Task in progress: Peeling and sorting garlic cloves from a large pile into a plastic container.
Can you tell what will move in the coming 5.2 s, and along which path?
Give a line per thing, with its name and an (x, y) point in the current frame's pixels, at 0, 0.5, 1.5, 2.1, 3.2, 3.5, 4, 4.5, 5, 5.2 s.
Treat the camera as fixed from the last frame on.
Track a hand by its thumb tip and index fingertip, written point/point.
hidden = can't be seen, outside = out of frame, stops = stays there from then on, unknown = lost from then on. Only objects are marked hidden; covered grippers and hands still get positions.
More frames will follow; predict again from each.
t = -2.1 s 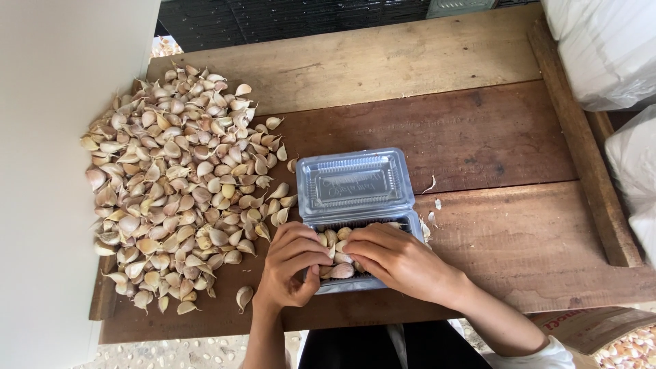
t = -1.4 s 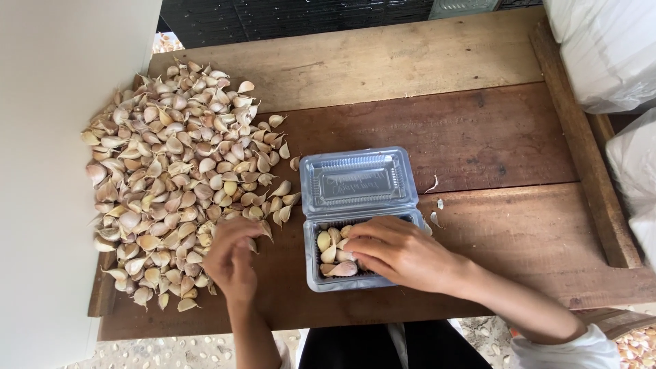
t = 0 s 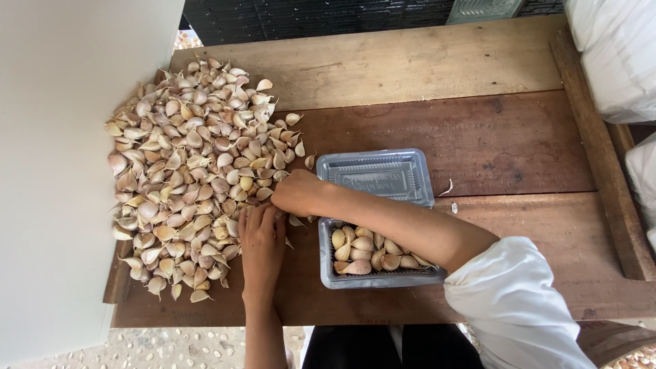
small pale garlic clove: hidden (253, 210) (242, 211) (339, 224) (385, 244) (382, 243) (380, 244) (379, 253) (386, 250) (384, 249)
left hand: (281, 219)/(279, 214) (256, 212)/(248, 201) (245, 216)/(234, 210) (337, 233)/(334, 216) (384, 247)/(387, 236) (380, 245)/(381, 234) (378, 243)/(380, 234) (380, 249)/(373, 244) (385, 257)/(393, 244) (383, 254)/(391, 243)
right hand: (286, 200)/(295, 208) (283, 216)/(287, 211) (301, 205)/(288, 205) (387, 231)/(371, 210) (398, 247)/(400, 246) (420, 232)/(418, 223) (418, 256)/(416, 226) (396, 250)/(395, 243) (395, 248)/(397, 243) (399, 250)/(400, 246)

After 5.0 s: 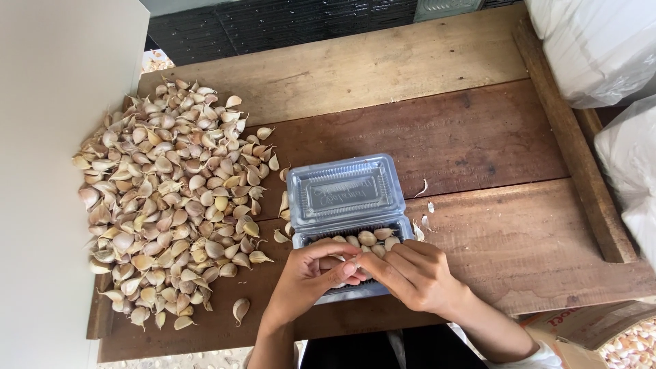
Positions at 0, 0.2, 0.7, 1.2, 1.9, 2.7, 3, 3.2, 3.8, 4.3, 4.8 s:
small pale garlic clove: (354, 262) (352, 262) (355, 262) (358, 267) (347, 250) (357, 255) (355, 256) (355, 256) (358, 261) stops
left hand: (354, 270)/(363, 255) (351, 267)/(361, 254) (348, 266)/(355, 254) (355, 271)/(357, 266) (337, 249)/(350, 237) (348, 262)/(352, 254) (349, 262)/(352, 240) (350, 263)/(352, 248) (351, 269)/(353, 254) (351, 270)/(354, 260) (352, 273)/(352, 261)
right hand: (361, 261)/(362, 256) (366, 262)/(366, 258) (362, 264)/(365, 251) (367, 262)/(366, 258) (406, 224)/(403, 215) (369, 275)/(366, 255) (367, 265)/(366, 257) (364, 269)/(366, 257) (362, 269)/(365, 255) (368, 264)/(363, 255) (365, 270)/(365, 260)

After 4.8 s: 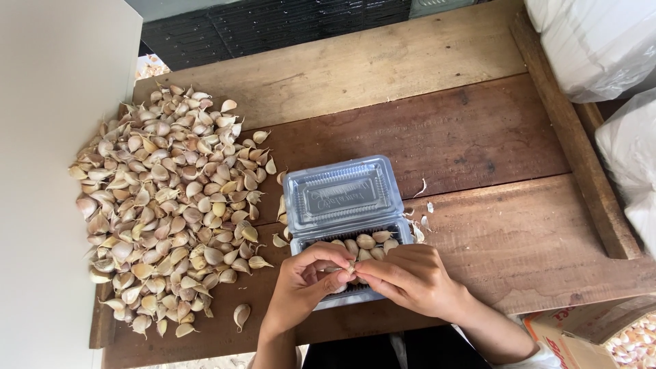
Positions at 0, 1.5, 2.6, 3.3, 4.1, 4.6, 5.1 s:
left hand: (348, 278)/(348, 266) (346, 275)/(337, 270) (351, 280)/(348, 272) (342, 268)/(353, 246) (350, 277)/(351, 265) (348, 275)/(351, 277) (353, 279)/(353, 280)
right hand: (362, 275)/(361, 265) (375, 277)/(378, 280) (367, 272)/(362, 271) (412, 224)/(406, 214) (364, 270)/(359, 255) (363, 270)/(359, 260) (365, 265)/(369, 268)

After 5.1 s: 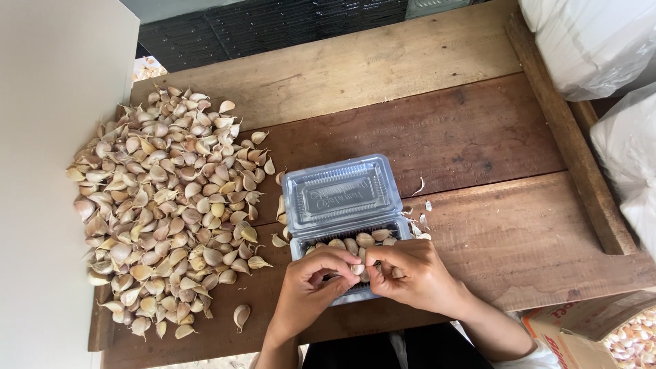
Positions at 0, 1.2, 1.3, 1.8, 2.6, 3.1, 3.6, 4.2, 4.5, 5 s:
small pale garlic clove: (358, 269) (350, 268) (350, 271) (354, 267) (350, 266) (348, 269) (350, 269) (346, 262) (330, 251) (318, 246)
plump cream garlic clove: hidden hidden hidden hidden (422, 245) (384, 254) (368, 262) (375, 252) (379, 246) (384, 238)
left hand: (355, 278)/(355, 278) (345, 269)/(349, 257) (345, 270)/(349, 259) (359, 279)/(358, 260) (351, 271)/(359, 259) (354, 273)/(357, 268) (360, 278)/(359, 266) (351, 267)/(353, 262) (328, 260)/(336, 249) (318, 257)/(318, 246)
right hand: (367, 264)/(371, 267) (374, 270)/(368, 256) (363, 277)/(355, 264) (364, 270)/(367, 265) (414, 258)/(401, 215) (384, 267)/(357, 239) (374, 273)/(361, 252) (381, 259)/(363, 251) (374, 278)/(361, 259) (388, 250)/(382, 234)

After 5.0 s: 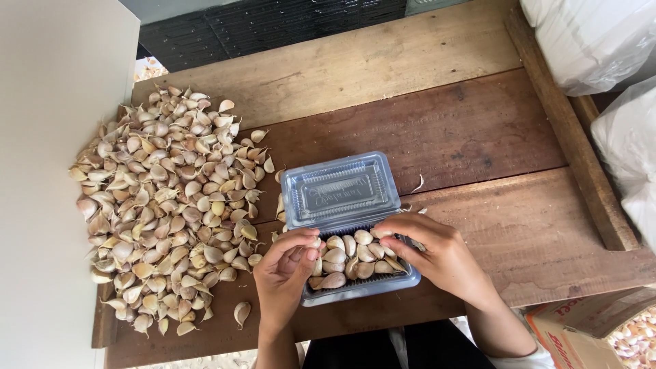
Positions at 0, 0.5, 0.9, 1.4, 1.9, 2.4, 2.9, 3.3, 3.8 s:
small pale garlic clove: (315, 243) (318, 244) (321, 244) (349, 259) (357, 249) (366, 255) (362, 239) (363, 237) (356, 236)
left hand: (315, 254)/(315, 243) (317, 254)/(319, 244) (319, 253)/(321, 244) (347, 268)/(352, 258) (352, 263)/(367, 255) (367, 264)/(375, 258) (363, 248)/(365, 235) (366, 248)/(368, 241) (326, 256)/(334, 239)
right hand: (384, 246)/(378, 231) (383, 243)/(377, 237) (384, 243)/(379, 238) (393, 232)/(388, 225) (382, 251)/(379, 243) (379, 282)/(372, 248) (385, 243)/(387, 228) (386, 238)/(386, 235) (390, 241)/(382, 234)

